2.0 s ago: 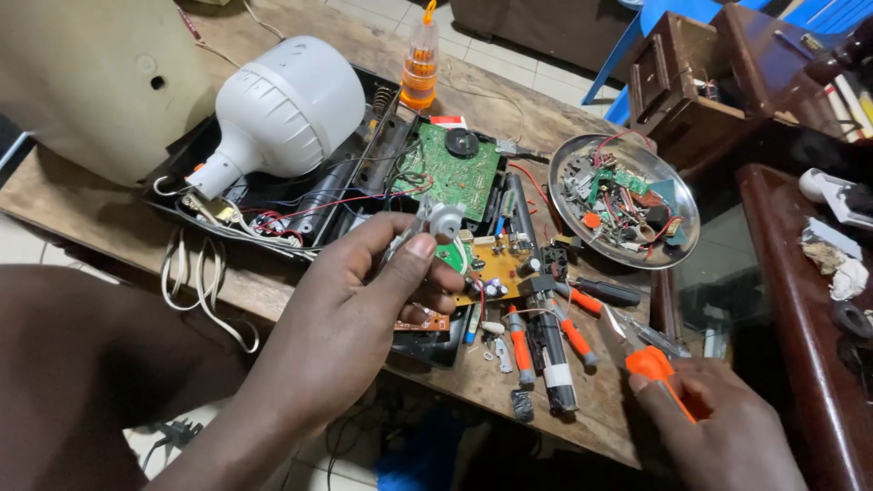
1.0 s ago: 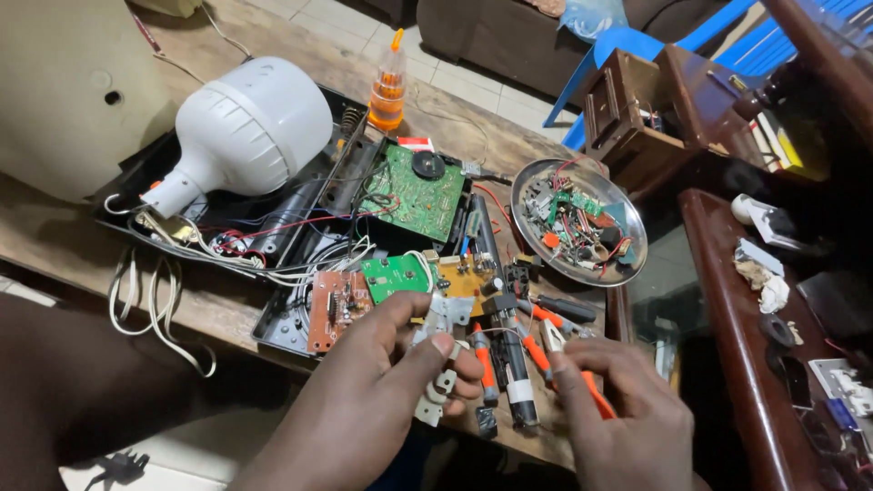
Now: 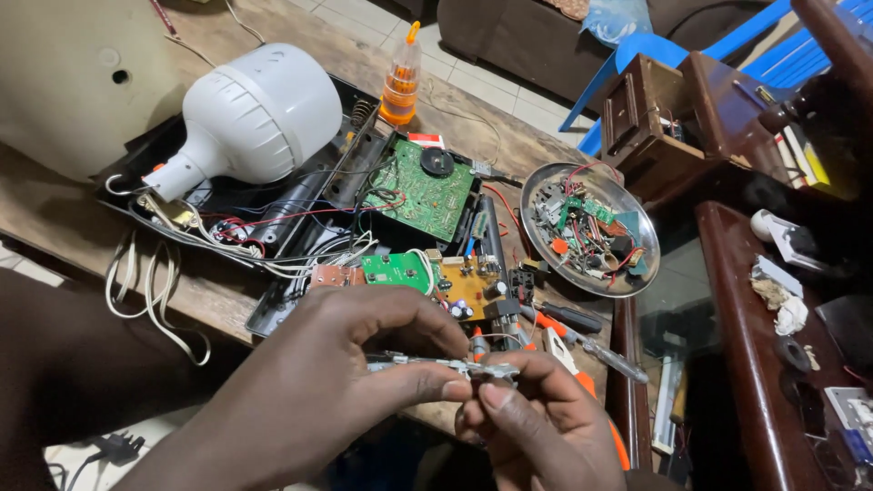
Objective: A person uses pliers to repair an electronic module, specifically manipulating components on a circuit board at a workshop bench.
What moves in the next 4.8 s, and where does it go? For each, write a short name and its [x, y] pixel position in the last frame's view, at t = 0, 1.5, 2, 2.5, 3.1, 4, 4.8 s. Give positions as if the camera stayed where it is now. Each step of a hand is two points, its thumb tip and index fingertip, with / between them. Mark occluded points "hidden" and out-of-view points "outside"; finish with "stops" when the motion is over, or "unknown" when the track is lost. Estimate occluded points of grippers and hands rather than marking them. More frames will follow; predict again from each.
grey metal mechanism plate with plastic wheel: [443, 366] [401, 347] [422, 337] [413, 334] [414, 344] [420, 343] [440, 366]
left hand: [462, 382]/[463, 360] [432, 314]/[407, 328] [429, 333]/[431, 289] [429, 319]/[439, 332] [440, 331]/[459, 342] [443, 339]/[464, 352] [462, 385]/[485, 375]
right hand: [490, 392]/[481, 369] [416, 402]/[457, 340] [438, 380]/[480, 337] [434, 379]/[473, 349] [415, 397]/[461, 366] [460, 410]/[479, 378] [464, 435]/[487, 385]

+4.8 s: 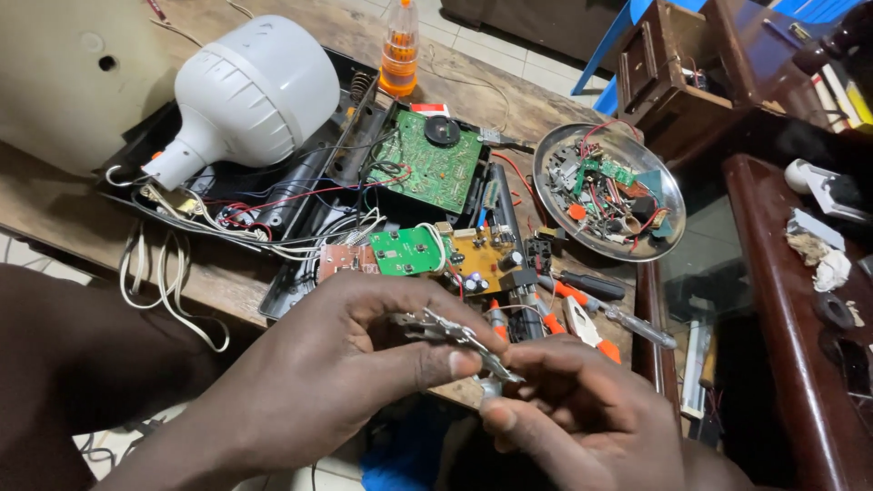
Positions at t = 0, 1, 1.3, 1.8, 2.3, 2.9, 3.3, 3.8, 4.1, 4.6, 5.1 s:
grey metal mechanism plate with plastic wheel: [460, 341] [443, 331] [440, 329] [433, 304] [461, 308] [470, 339] [485, 335] [493, 339] [498, 368] [493, 349] [486, 342]
left hand: [482, 359]/[507, 347] [479, 349]/[453, 364] [473, 343]/[423, 369] [445, 272]/[433, 288] [471, 330]/[450, 284] [484, 376]/[451, 333] [484, 352]/[438, 350] [469, 314]/[455, 343] [479, 324]/[470, 363] [499, 356]/[504, 361] [495, 365]/[478, 355]
right hand: [489, 409]/[510, 358] [476, 374]/[496, 400] [484, 371]/[474, 397] [481, 352]/[493, 344] [517, 340]/[490, 355] [528, 359]/[517, 415] [536, 344]/[518, 393] [533, 352]/[520, 336] [528, 394]/[511, 386] [539, 369]/[527, 353] [533, 362]/[519, 373]

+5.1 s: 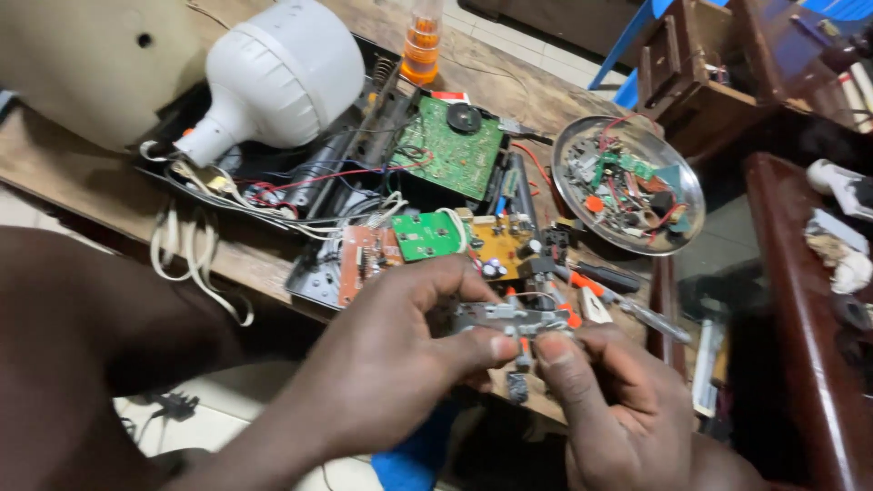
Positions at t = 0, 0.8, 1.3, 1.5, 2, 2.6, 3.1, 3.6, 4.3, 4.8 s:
grey metal mechanism plate with plastic wheel: [507, 321] [536, 339] [526, 327] [518, 321] [523, 312] [530, 350] [507, 322] [523, 326] [530, 395] [539, 342]
left hand: [517, 342]/[500, 332] [517, 303]/[514, 353] [534, 332]/[532, 346] [527, 339]/[520, 322] [520, 324]/[511, 315] [526, 306]/[522, 358] [521, 333]/[505, 331] [519, 305]/[513, 341] [539, 351]/[556, 415] [532, 321]/[554, 320]
right hand: [554, 342]/[537, 353] [573, 360]/[557, 357] [578, 346]/[562, 335] [565, 341]/[563, 354] [566, 325]/[563, 368] [589, 361]/[575, 349] [565, 329]/[571, 376] [563, 340]/[565, 330] [602, 414]/[568, 395] [581, 355]/[573, 333]

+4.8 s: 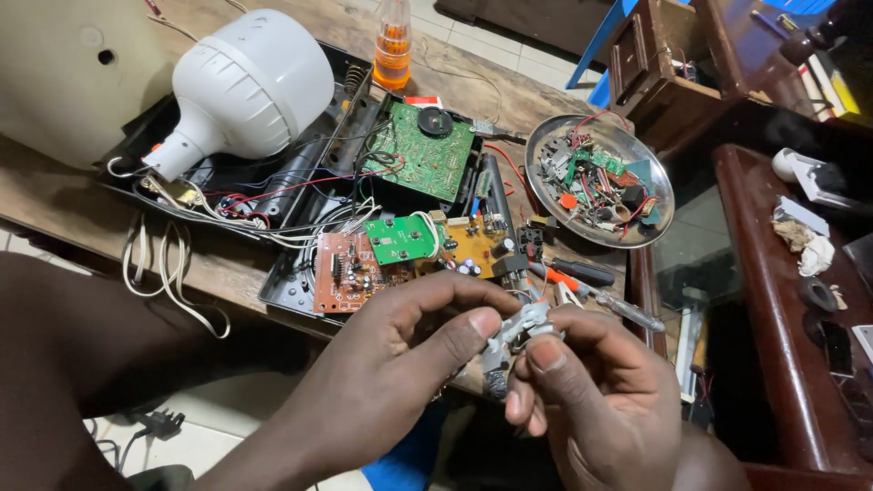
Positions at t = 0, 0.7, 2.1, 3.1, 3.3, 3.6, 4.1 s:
grey metal mechanism plate with plastic wheel: [505, 338] [516, 340] [497, 352] [498, 341] [476, 334] [484, 328] [512, 347]
left hand: [493, 317]/[518, 316] [492, 331]/[536, 316] [437, 339]/[496, 339] [488, 335]/[503, 335] [487, 348]/[505, 319] [493, 332]/[515, 313] [496, 356]/[540, 332]
right hand: [545, 349]/[539, 328] [543, 351]/[540, 335] [517, 367]/[504, 384] [528, 358]/[505, 357] [538, 345]/[519, 335] [532, 323]/[502, 333] [554, 334]/[531, 354]

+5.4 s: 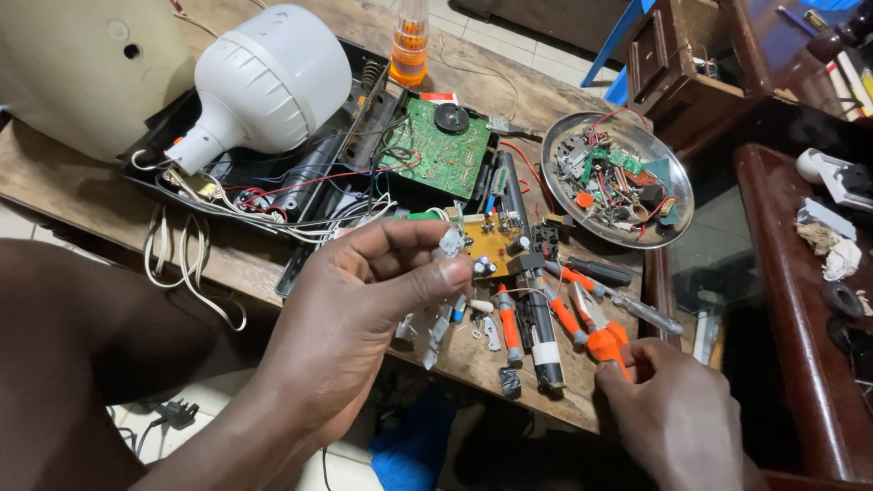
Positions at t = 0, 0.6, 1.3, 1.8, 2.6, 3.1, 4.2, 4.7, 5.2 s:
orange-handled pliers: [608, 344] [565, 337] [503, 327] [498, 334] [486, 334] [487, 332] [494, 330] [495, 336] [480, 344]
grey metal mechanism plate with plastic wheel: [436, 296] [444, 294] [437, 287] [440, 287] [435, 271] [434, 269] [436, 289] [441, 284] [439, 272]
left hand: [465, 269]/[451, 231] [461, 260]/[465, 238] [457, 264]/[461, 237] [459, 270]/[465, 248] [437, 266]/[432, 260] [431, 267]/[422, 265] [447, 250]/[450, 240] [457, 265]/[457, 244] [435, 268]/[430, 260]
right hand: [617, 363]/[624, 369] [542, 358]/[537, 319] [483, 338]/[493, 313] [473, 343]/[476, 323] [471, 339]/[495, 347] [484, 346]/[514, 361] [466, 344]/[458, 313] [471, 349]/[484, 336] [460, 346]/[496, 370]

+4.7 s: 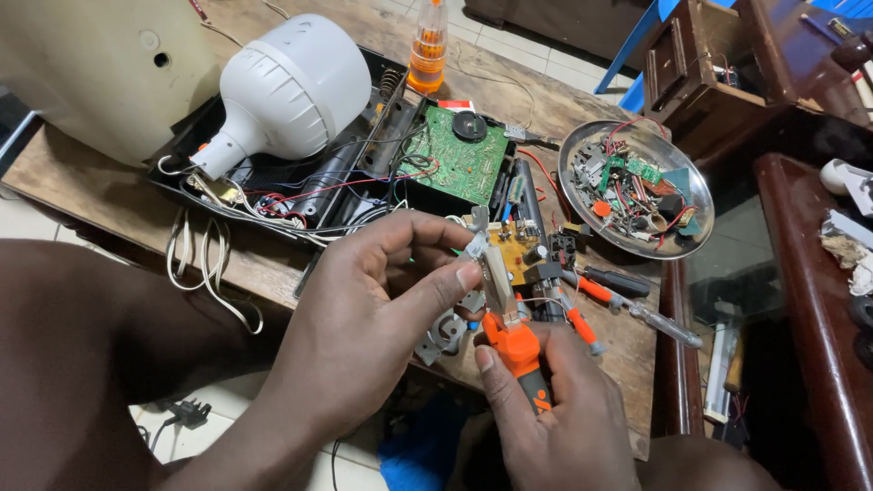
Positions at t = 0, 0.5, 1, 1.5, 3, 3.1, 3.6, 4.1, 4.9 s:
orange-handled pliers: [516, 345] [501, 352] [503, 348] [547, 346] [624, 363] [623, 363] [621, 367] [619, 357] [615, 330]
grey metal mechanism plate with plastic wheel: [460, 291] [459, 279] [454, 246] [452, 284] [468, 299] [469, 299] [466, 311] [486, 337] [515, 343]
left hand: [476, 273]/[476, 251] [455, 275]/[450, 267] [452, 275]/[445, 280] [458, 254]/[456, 255] [479, 283]/[482, 250] [478, 288]/[482, 250] [486, 279]/[481, 268] [500, 319]/[506, 305] [520, 369]/[523, 318]
right hand: [486, 356]/[499, 343] [475, 353]/[511, 378] [497, 364]/[523, 374] [518, 349]/[541, 368] [608, 380]/[648, 408] [607, 380]/[644, 406] [603, 381]/[642, 410] [590, 338]/[568, 317] [552, 331]/[571, 338]

